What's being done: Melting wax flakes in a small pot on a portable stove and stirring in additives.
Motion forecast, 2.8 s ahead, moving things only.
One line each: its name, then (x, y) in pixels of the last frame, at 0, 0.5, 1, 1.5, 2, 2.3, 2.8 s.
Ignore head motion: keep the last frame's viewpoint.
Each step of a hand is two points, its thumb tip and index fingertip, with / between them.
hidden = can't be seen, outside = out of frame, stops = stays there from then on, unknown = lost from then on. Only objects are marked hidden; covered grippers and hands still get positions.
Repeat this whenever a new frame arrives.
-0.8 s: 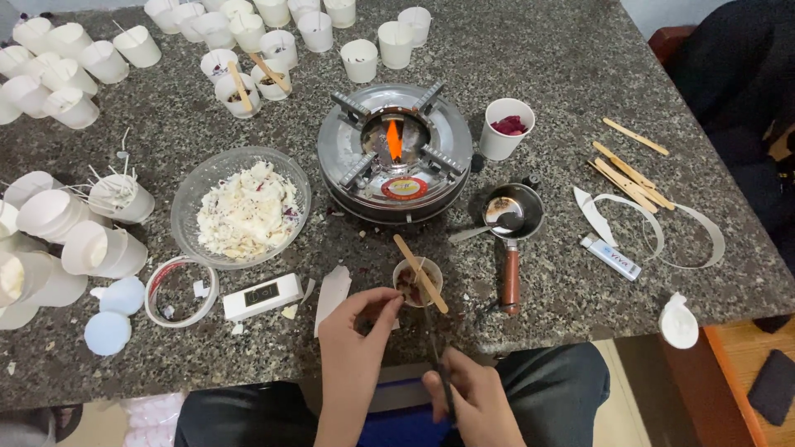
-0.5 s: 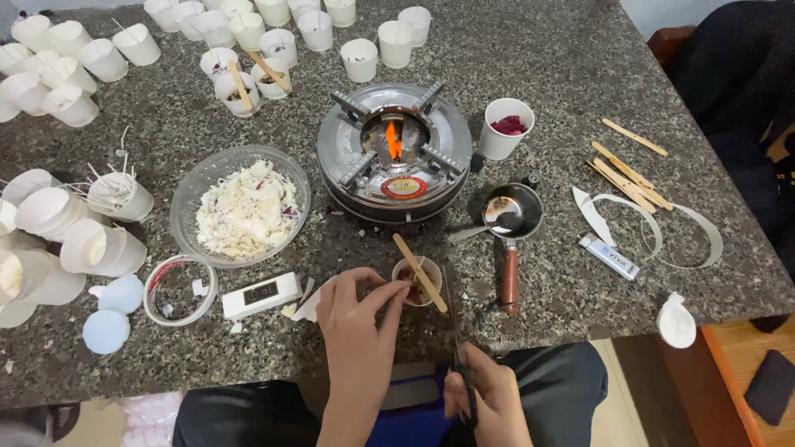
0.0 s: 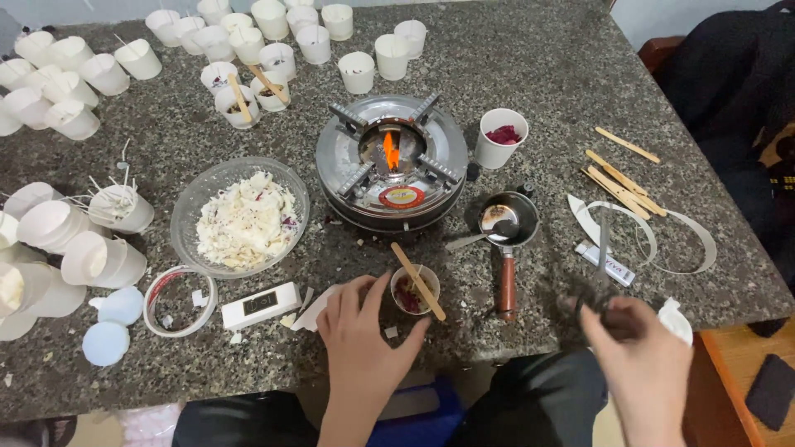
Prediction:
black-handled scissors: (600, 278) (575, 256) stops
paper candle cup with wooden stick: (415, 291) (409, 286) (335, 241) (193, 125) (200, 108) (214, 96) (219, 78)
left hand: (421, 320)/(391, 277) (427, 308)/(396, 270) (351, 267)/(339, 229) (212, 136)/(181, 117) (219, 120)/(195, 102) (231, 111)/(198, 81) (154, 91)/(129, 63)
right hand: (581, 312)/(597, 313) (575, 279)/(598, 277) (596, 277)/(609, 273) (617, 288)/(617, 282) (607, 287)/(615, 278) (605, 282)/(614, 276) (504, 285)/(520, 297)

